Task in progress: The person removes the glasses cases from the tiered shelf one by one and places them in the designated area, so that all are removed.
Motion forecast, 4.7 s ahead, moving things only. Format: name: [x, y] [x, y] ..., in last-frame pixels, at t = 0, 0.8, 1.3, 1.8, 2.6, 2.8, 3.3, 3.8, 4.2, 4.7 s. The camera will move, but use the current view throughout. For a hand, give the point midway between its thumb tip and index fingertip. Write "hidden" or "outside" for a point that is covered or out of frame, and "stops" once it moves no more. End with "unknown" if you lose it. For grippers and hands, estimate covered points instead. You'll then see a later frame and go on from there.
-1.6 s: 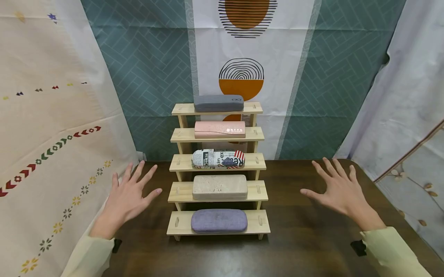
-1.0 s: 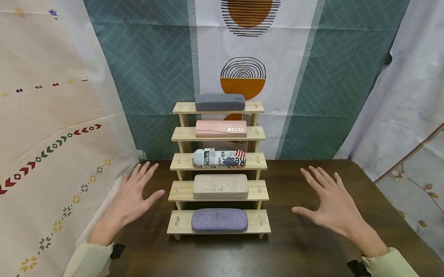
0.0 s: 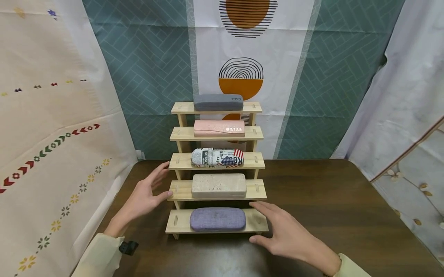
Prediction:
purple glasses case: [218, 220] [218, 220] [218, 219] [219, 220] [221, 220] [222, 221] [227, 223] [251, 221] [286, 212] [311, 197]
right hand: [248, 220] [231, 219] [230, 219] [231, 220] [230, 221] [230, 221] [236, 222] [261, 220] [298, 212] [323, 198]

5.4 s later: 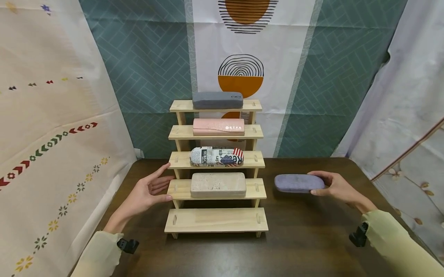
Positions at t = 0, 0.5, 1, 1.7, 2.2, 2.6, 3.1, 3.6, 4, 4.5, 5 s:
purple glasses case: [300, 183] [295, 178] [293, 177] [289, 174] stops
right hand: [308, 184] [303, 177] [299, 176] [296, 173] [295, 172] [295, 171] [297, 171] [297, 170] [297, 170] [307, 173] [283, 187]

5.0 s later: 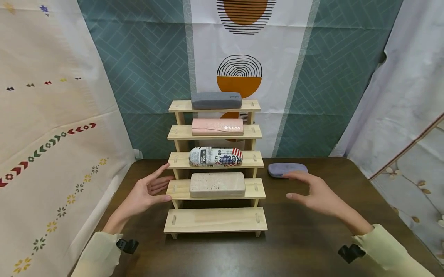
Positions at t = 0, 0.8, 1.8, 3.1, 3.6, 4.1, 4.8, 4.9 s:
beige glasses case: [217, 185] [217, 185] [220, 186] [224, 187] [224, 188] [225, 187] [235, 189] [238, 189]
right hand: [282, 186] [240, 188] [233, 184] [232, 187] [232, 187] [233, 187] [244, 189] [247, 189]

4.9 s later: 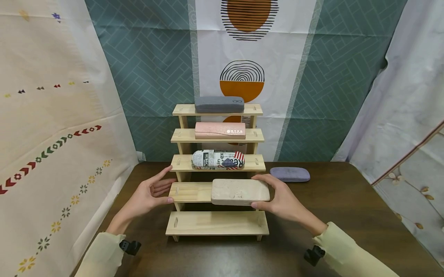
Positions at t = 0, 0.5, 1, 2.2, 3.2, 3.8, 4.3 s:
beige glasses case: [240, 192] [266, 192] [303, 191] [299, 189] stops
right hand: [249, 192] [274, 191] [312, 190] [307, 189] stops

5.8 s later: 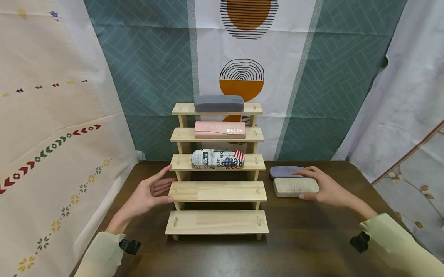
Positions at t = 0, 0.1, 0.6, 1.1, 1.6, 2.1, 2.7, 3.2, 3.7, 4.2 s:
right hand: [293, 185] [289, 186] [263, 183] [240, 164] [232, 161] [226, 159] [226, 159] [227, 159] stops

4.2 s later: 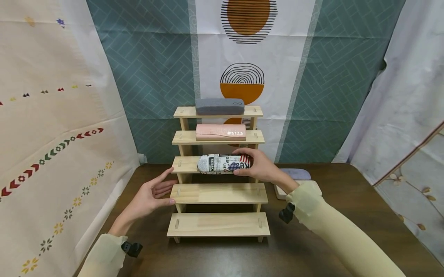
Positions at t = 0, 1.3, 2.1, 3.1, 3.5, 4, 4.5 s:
newspaper and flag print glasses case: [225, 164] [255, 172] [297, 189] [313, 208] [310, 209] stops
right hand: [231, 163] [263, 171] [306, 190] [320, 207] [318, 208] [314, 207] [313, 208]

